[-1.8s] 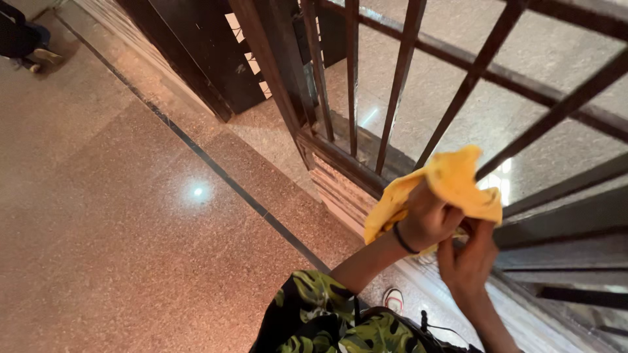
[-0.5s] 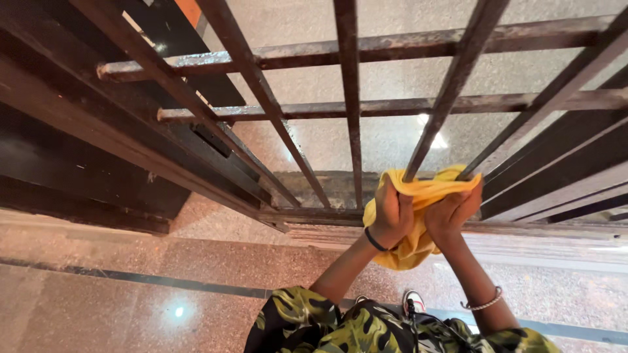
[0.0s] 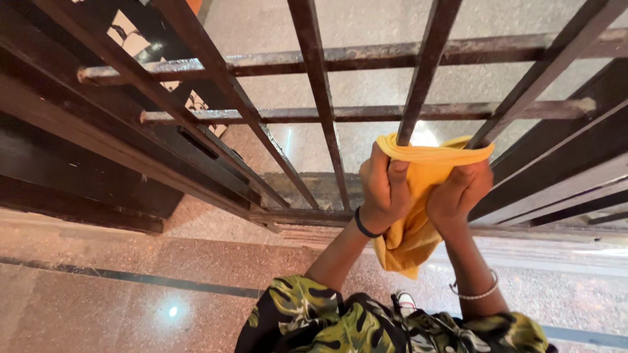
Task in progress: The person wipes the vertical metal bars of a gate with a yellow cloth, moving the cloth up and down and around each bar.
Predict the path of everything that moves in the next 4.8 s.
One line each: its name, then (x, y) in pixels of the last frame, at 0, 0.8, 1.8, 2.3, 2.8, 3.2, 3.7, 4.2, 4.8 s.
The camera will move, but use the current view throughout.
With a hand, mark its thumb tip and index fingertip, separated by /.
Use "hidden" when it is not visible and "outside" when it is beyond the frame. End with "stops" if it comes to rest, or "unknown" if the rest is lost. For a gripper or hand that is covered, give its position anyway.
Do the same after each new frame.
yellow cloth: (422, 188) (419, 188) (415, 202) (410, 208) (412, 209) (406, 212) (418, 203) (410, 203) (374, 193)
left hand: (400, 160)/(403, 141) (399, 159)/(403, 149) (401, 171)/(403, 164) (399, 179)/(399, 168) (403, 181)/(399, 171) (397, 184)/(396, 175) (408, 178)/(414, 169) (395, 207)/(389, 188) (345, 169)/(348, 161)
right hand: (468, 167)/(452, 150) (460, 149)/(451, 146) (451, 175)/(434, 175) (442, 181)/(430, 169) (441, 180)/(434, 173) (428, 188)/(421, 177) (454, 176)/(434, 171) (426, 201)/(423, 190) (380, 197)/(393, 178)

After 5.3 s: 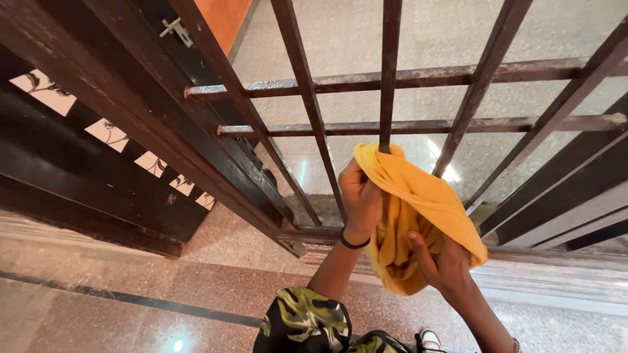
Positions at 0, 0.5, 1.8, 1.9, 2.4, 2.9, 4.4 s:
yellow cloth: (412, 208) (408, 232) (382, 234) (383, 237) (353, 235) (384, 233) (409, 250)
left hand: (379, 163)/(383, 159) (377, 206)/(385, 203) (349, 207)/(353, 206) (342, 207)/(348, 206) (304, 208)/(290, 188) (326, 192)/(325, 185) (368, 232)/(371, 221)
right hand: (412, 235)/(430, 208) (421, 227)/(431, 211) (385, 244)/(403, 220) (387, 243)/(402, 217) (377, 256)/(383, 238) (388, 258)/(394, 238) (415, 245)/(424, 229)

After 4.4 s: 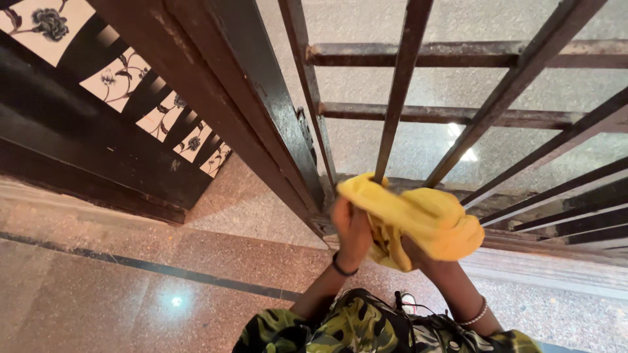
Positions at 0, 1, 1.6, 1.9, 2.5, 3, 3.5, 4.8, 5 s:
yellow cloth: (410, 218) (394, 194) (394, 195) (403, 197) (395, 197) (457, 191) (465, 172) (512, 197) (478, 195)
left hand: (368, 198)/(373, 187) (377, 209)/(379, 190) (378, 220)/(369, 195) (386, 218)/(378, 194) (382, 203)/(380, 182) (431, 199)/(434, 182) (444, 156)/(452, 142) (483, 178)/(482, 164) (458, 162)/(463, 155)
right hand: (417, 213)/(427, 196) (404, 178)/(391, 171) (410, 171)/(404, 162) (419, 173)/(412, 163) (395, 199)/(395, 191) (452, 183)/(489, 177) (454, 178)/(464, 174) (542, 193)/(550, 188) (499, 187)/(502, 182)

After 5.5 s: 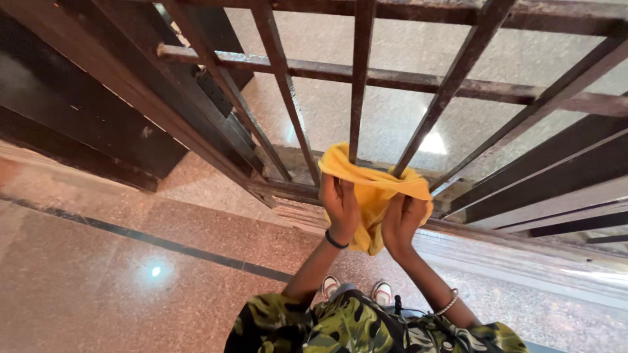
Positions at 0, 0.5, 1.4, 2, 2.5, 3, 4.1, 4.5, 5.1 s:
yellow cloth: (373, 192) (412, 169) (397, 196) (400, 197) (392, 200) (398, 191) (425, 195) (420, 193) (418, 192)
left hand: (347, 173)/(346, 158) (376, 137)/(385, 129) (378, 179)/(381, 169) (378, 169)/(386, 160) (372, 179)/(375, 171) (378, 165)/(381, 162) (387, 213)/(385, 195) (385, 211)/(382, 190) (388, 205)/(386, 184)
right hand: (401, 188)/(399, 179) (451, 140)/(446, 140) (422, 180)/(417, 173) (439, 178)/(427, 171) (415, 192)/(412, 185) (422, 184)/(426, 180) (473, 181)/(471, 180) (457, 173)/(456, 171) (462, 174)/(455, 175)

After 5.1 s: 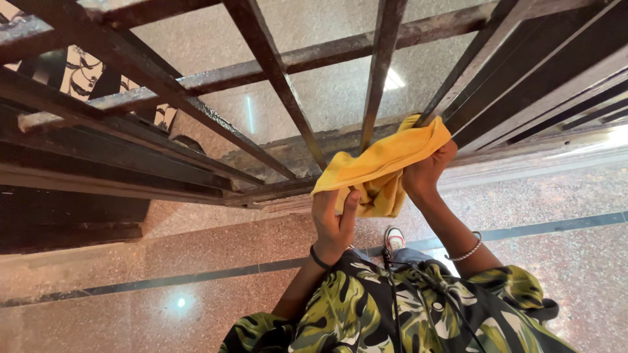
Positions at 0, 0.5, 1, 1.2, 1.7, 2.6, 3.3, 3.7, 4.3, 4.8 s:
yellow cloth: (381, 167) (383, 169) (386, 176) (392, 172) (389, 170) (385, 180) (386, 191) (394, 196) (386, 183) (390, 185)
left hand: (356, 193)/(346, 173) (361, 194)/(349, 173) (367, 194)/(360, 175) (374, 179)/(367, 162) (366, 167)/(362, 156) (358, 187)/(351, 173) (373, 202)/(364, 181) (378, 212)/(357, 187) (382, 200)/(362, 174) (375, 207)/(362, 176)
right hand: (416, 131)/(411, 134) (416, 137)/(410, 137) (414, 154)/(407, 149) (420, 151)/(414, 147) (409, 152)/(401, 148) (389, 184)/(385, 171) (373, 202)/(375, 180) (383, 205)/(384, 191) (386, 194)/(385, 179) (383, 211)/(387, 195)

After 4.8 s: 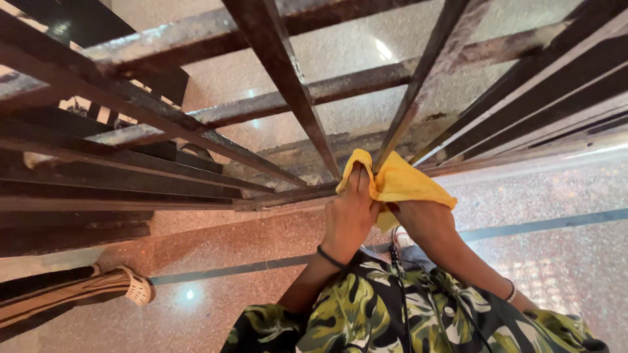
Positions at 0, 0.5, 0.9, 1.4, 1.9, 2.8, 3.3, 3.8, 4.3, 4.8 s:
yellow cloth: (394, 184) (392, 188) (393, 186) (392, 188) (390, 183) (380, 184) (378, 182) (377, 181) (379, 191) (343, 207)
left hand: (378, 207)/(364, 175) (376, 213)/(361, 183) (378, 206)/(362, 174) (365, 217)/(347, 205) (358, 207)/(341, 202) (352, 208)/(341, 201) (354, 207)/(342, 199) (350, 207)/(335, 204) (354, 224)/(328, 192) (324, 216)/(302, 199)
right hand: (386, 210)/(390, 194) (389, 207)/(392, 189) (387, 200)/(388, 183) (404, 200)/(409, 176) (407, 193)/(421, 178) (397, 201)/(415, 188) (399, 201)/(416, 189) (401, 203)/(417, 192) (403, 203)/(417, 187) (365, 229)/(370, 210)

